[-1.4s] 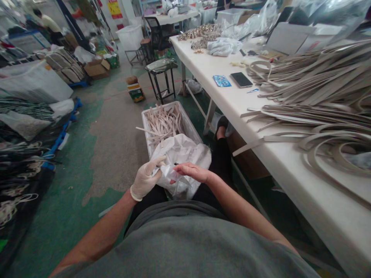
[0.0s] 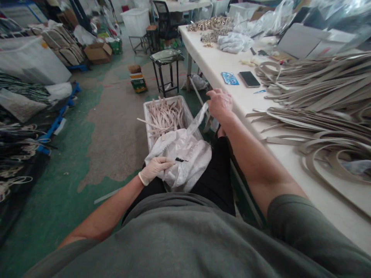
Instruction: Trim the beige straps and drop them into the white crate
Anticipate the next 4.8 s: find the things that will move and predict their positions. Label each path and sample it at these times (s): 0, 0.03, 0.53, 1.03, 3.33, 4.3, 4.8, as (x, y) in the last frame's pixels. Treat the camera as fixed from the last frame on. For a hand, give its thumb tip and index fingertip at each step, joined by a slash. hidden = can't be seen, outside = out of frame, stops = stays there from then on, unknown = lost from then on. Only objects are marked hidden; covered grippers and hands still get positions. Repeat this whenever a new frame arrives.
beige strap: hidden hidden hidden hidden (339, 84) (192, 163) (215, 158)
beige strap: hidden hidden hidden hidden (342, 91) (197, 162) (220, 162)
clear plastic sleeve: (196, 124) (197, 127) hidden hidden hidden hidden (192, 155)
left hand: (174, 164)/(174, 166) (174, 163)/(173, 164) (180, 162)/(179, 163) (184, 163)/(182, 159) unknown
right hand: (207, 99)/(206, 97) (204, 104)/(204, 105) (175, 152)/(175, 156) (178, 153)/(177, 157) outside (204, 164)/(191, 164) (220, 145)/(214, 147)

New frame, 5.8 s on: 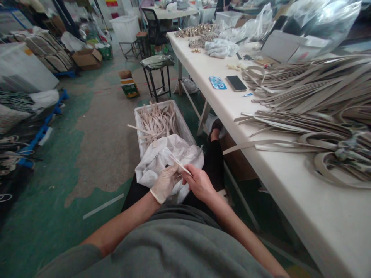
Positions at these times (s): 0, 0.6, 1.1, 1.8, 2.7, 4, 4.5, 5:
beige strap: (187, 171) (154, 165) (141, 184) (160, 179) (165, 177) (183, 168) (187, 164) (197, 177)
beige strap: (221, 192) (210, 187) (199, 190) (208, 186) (205, 187) (202, 165) (215, 163) (224, 170)
clear plastic sleeve: (174, 164) (118, 146) (123, 179) (154, 177) (164, 182) (181, 179) (179, 170) (192, 183)
left hand: (177, 163)/(177, 166) (137, 153)/(141, 154) (139, 183)/(144, 182) (144, 177)/(150, 175) (157, 178)/(163, 177) (173, 193)/(173, 198) (169, 183)/(170, 168) (191, 190)/(191, 196)
right hand: (184, 173)/(181, 175) (161, 170)/(154, 156) (149, 187)/(143, 178) (163, 182)/(157, 172) (161, 176)/(160, 179) (194, 143)/(187, 149) (201, 147)/(192, 153) (207, 158)/(199, 161)

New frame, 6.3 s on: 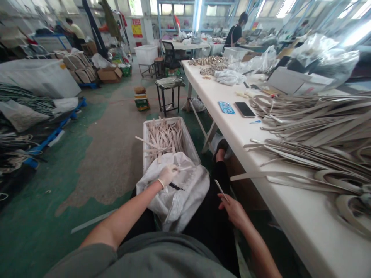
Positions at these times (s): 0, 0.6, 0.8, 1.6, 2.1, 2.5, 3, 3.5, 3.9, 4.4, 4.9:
beige strap: (223, 195) (189, 181) (184, 215) (198, 200) (200, 198) (199, 203) (201, 199) (194, 194) (188, 199) (173, 195) (147, 203)
clear plastic sleeve: hidden (169, 175) (165, 168) (184, 182) (182, 182) (179, 196) (182, 202) (170, 179) (168, 179) (135, 168) (86, 191)
right hand: (221, 197)/(217, 195) (175, 192)/(172, 177) (168, 201)/(161, 198) (191, 161)/(185, 164) (189, 163)/(183, 167) (178, 185)/(180, 187) (182, 181)/(178, 181) (192, 190)/(192, 202) (187, 198)/(189, 207) (171, 195)/(167, 184) (145, 204)/(136, 191)

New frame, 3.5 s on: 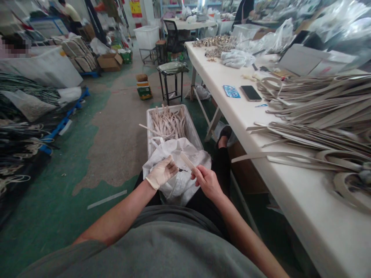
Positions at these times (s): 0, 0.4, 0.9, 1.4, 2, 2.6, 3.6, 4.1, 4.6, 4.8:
beige strap: (196, 171) (189, 177) (176, 172) (152, 180) (172, 186) (173, 182) (168, 189) (166, 192) (168, 186) (166, 187)
clear plastic sleeve: (173, 160) (172, 159) (141, 148) (98, 167) (131, 179) (132, 179) (126, 172) (130, 175) (132, 171) (141, 174)
left hand: (171, 158)/(170, 161) (170, 155)/(170, 159) (152, 153)/(152, 156) (129, 172)/(133, 170) (143, 179)/(146, 179) (151, 179)/(155, 178) (145, 177)/(148, 174) (123, 170)/(124, 166) (91, 164)/(98, 164) (141, 175)/(146, 181)
right hand: (194, 168)/(193, 178) (189, 175)/(191, 183) (174, 172)/(170, 163) (150, 180)/(143, 169) (161, 182)/(165, 189) (162, 178)/(167, 184) (163, 186)/(167, 192) (167, 194)/(171, 202) (169, 187)/(174, 195) (163, 188)/(167, 195)

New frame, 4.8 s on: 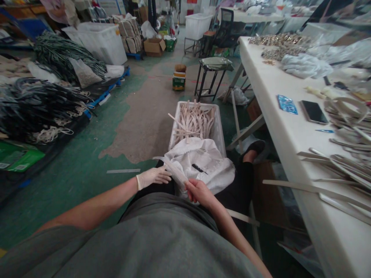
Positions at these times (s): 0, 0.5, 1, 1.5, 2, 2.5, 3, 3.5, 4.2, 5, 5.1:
beige strap: (185, 182) (187, 185) (184, 178) (187, 178) (191, 198) (193, 185) (193, 176) (192, 177) (194, 177) (194, 177) (194, 174)
clear plastic sleeve: (166, 162) (166, 159) (169, 154) (172, 155) (176, 164) (185, 165) (186, 156) (187, 161) stops
left hand: (165, 163)/(167, 170) (172, 164)/(173, 165) (180, 168)/(181, 171) (178, 160)/(180, 162) (176, 150)/(177, 152) (182, 151)/(182, 153) (191, 163)/(192, 168) (186, 154)/(187, 156) (187, 154)/(188, 154) (187, 149)/(187, 150) (189, 153)/(189, 154)
right hand: (184, 182)/(186, 191) (185, 184)/(184, 191) (182, 177)/(182, 187) (184, 177)/(182, 184) (179, 181)/(176, 170) (186, 182)/(182, 185) (190, 174)/(187, 182) stops

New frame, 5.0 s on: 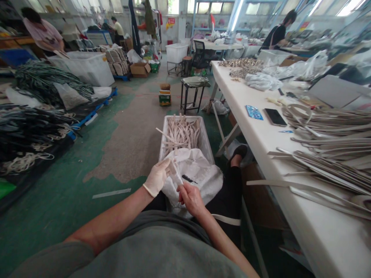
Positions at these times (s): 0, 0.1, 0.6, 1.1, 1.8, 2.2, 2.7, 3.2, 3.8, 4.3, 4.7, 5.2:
beige strap: (181, 188) (181, 184) (184, 178) (186, 182) (183, 176) (184, 180) (182, 173) (204, 194) hidden hidden hidden hidden
clear plastic sleeve: (174, 171) (175, 171) (179, 165) (181, 170) (177, 166) (176, 168) (177, 167) (201, 190) hidden hidden hidden hidden
clear plastic sleeve: hidden hidden hidden hidden hidden hidden hidden hidden hidden (190, 165) (188, 179) (191, 169)
left hand: (171, 160)/(172, 161) (174, 164)/(175, 165) (175, 157)/(174, 158) (180, 162)/(180, 164) (184, 165)/(187, 167) (173, 150)/(176, 157) (158, 135)/(163, 140) (184, 150)/(179, 159) (196, 169)/(193, 167) (189, 165)/(189, 167) (186, 174)/(185, 176) (188, 176)/(189, 176)
right hand: (180, 186)/(177, 193) (180, 185)/(178, 192) (180, 180)/(179, 188) (184, 184)/(182, 189) (179, 175)/(179, 184) (182, 186)/(183, 192) (202, 202)/(204, 212) (241, 241)/(245, 256) (213, 183)/(211, 180) (209, 191)/(205, 189) (198, 179)/(192, 182) (193, 165)/(194, 168)

